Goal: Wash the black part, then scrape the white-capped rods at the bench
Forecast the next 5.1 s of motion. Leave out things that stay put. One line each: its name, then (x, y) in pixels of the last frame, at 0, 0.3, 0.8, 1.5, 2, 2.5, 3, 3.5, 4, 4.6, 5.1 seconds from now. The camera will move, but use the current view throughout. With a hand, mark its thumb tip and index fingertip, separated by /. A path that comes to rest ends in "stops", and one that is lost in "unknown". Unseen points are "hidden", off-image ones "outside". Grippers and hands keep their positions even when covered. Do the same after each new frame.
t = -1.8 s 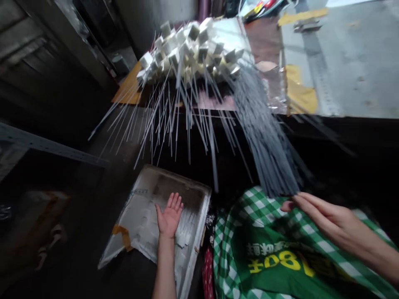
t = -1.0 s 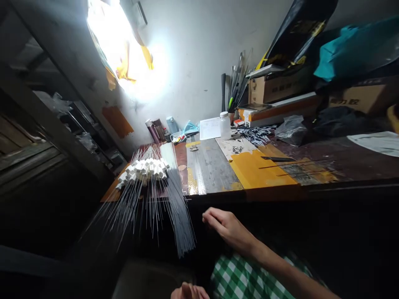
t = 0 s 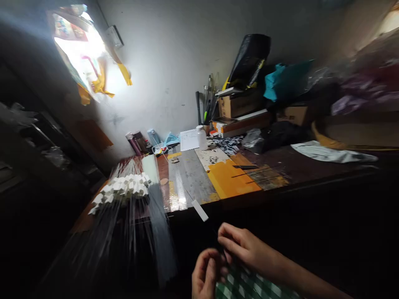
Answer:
thin rod with white foam block: (199, 210) (260, 236) (268, 212) (258, 204) (260, 203) (258, 204) (254, 205) (262, 205) (259, 203) stops
left hand: (212, 258)/(218, 256) (263, 229)/(263, 229) (276, 208)/(278, 211) (263, 198)/(266, 204) (263, 198)/(268, 205) (262, 198)/(267, 205) (259, 200)/(263, 206) (270, 202)/(274, 209) (265, 199)/(269, 206) (267, 199)/(271, 206) (263, 201)/(268, 207)
right hand: (216, 235)/(221, 245) (303, 278)/(299, 289) (322, 252)/(309, 246) (312, 229)/(305, 234) (312, 230)/(304, 235) (312, 231)/(303, 237) (331, 249)/(323, 255) (312, 234)/(304, 236) (305, 228)/(297, 233) (305, 227)/(298, 229) (303, 230)/(294, 235)

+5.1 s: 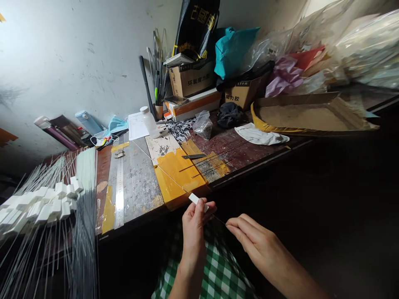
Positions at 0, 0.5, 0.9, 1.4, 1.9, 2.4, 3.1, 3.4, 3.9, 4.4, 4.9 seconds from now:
thin rod with white foam block: (198, 202) (196, 203) (198, 204) (197, 203) (196, 201) (197, 201) (212, 199) (278, 219) (262, 229) (275, 227) (243, 224)
left hand: (201, 197)/(207, 200) (199, 200)/(206, 201) (203, 201)/(210, 202) (201, 199)/(207, 202) (201, 197)/(208, 201) (202, 198)/(206, 203) (216, 203)/(218, 195) (259, 218)/(274, 233) (257, 230)/(249, 213) (295, 293)/(267, 250) (245, 223)/(241, 211)
right hand: (232, 225)/(224, 230) (243, 241)/(237, 246) (249, 243)/(244, 251) (236, 235)/(232, 239) (233, 229)/(227, 234) (230, 227)/(225, 233) (276, 226)/(263, 227) (353, 170)/(292, 157) (310, 192)/(309, 203) (339, 195)/(326, 199) (287, 243)/(276, 252)

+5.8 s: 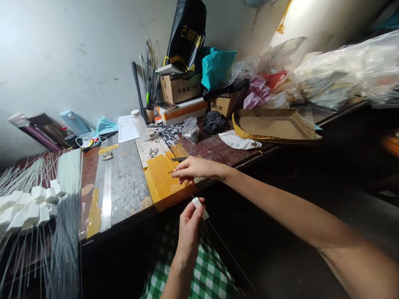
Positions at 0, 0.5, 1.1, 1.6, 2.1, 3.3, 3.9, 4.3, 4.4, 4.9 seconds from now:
thin rod with white foam block: (199, 208) (185, 200) (185, 200) (184, 200) (185, 203) (184, 200) (185, 200) (185, 201) (185, 201) (206, 185)
left hand: (202, 204)/(203, 199) (184, 195)/(187, 194) (184, 195)/(190, 201) (183, 196)/(188, 200) (183, 198)/(189, 203) (184, 195)/(188, 201) (184, 196)/(191, 202) (184, 198)/(190, 203) (184, 198)/(190, 203) (207, 187)/(215, 184)
right hand: (172, 175)/(177, 181) (212, 223)/(213, 221) (219, 225)/(217, 230) (218, 225)/(213, 231) (218, 229)/(215, 235) (212, 219)/(210, 221) (216, 223)/(213, 228) (217, 227)/(214, 234) (222, 232)/(219, 239) (272, 172)/(252, 157)

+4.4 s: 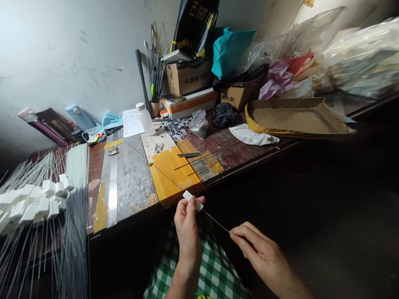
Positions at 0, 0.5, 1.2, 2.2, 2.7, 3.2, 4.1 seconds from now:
thin rod with white foam block: (193, 200) (220, 188) (215, 231) (180, 233) (112, 247) (111, 243) (108, 239)
left hand: (192, 197)/(199, 202) (222, 191)/(230, 186) (213, 235)/(213, 220) (181, 239)/(182, 228) (115, 243)/(125, 251) (108, 237)/(121, 239) (107, 233)/(115, 240)
right hand: (233, 235)/(230, 242) (311, 177)/(280, 156) (243, 198)/(225, 193) (193, 195)/(194, 201) (143, 212)/(138, 216) (117, 207)/(113, 208) (111, 208)/(105, 207)

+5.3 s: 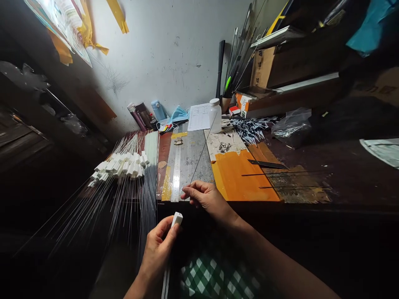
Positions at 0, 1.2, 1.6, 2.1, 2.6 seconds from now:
thin rod with white foam block: (176, 221) (175, 210) (174, 210) (175, 209) (186, 230)
left hand: (180, 223)/(182, 218) (174, 207)/(179, 215) (176, 206)/(177, 216) (176, 206)/(178, 212) (190, 234)/(190, 223)
right hand: (183, 187)/(184, 194) (179, 189)/(173, 186) (182, 190)/(172, 186) (181, 189)/(172, 185) (280, 195)/(275, 192)

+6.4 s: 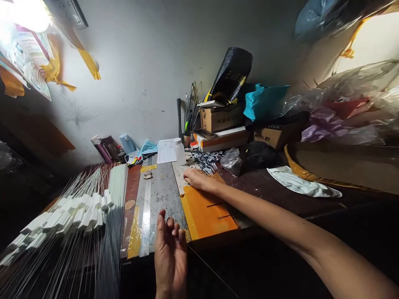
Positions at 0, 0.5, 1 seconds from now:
thin rod with white foam block: (175, 232) (182, 231) (211, 224)
left hand: (162, 218)/(163, 211) (173, 215)/(173, 208) (207, 208)/(203, 201)
right hand: (185, 180)/(186, 182) (177, 176)/(177, 175) (204, 197)/(202, 195)

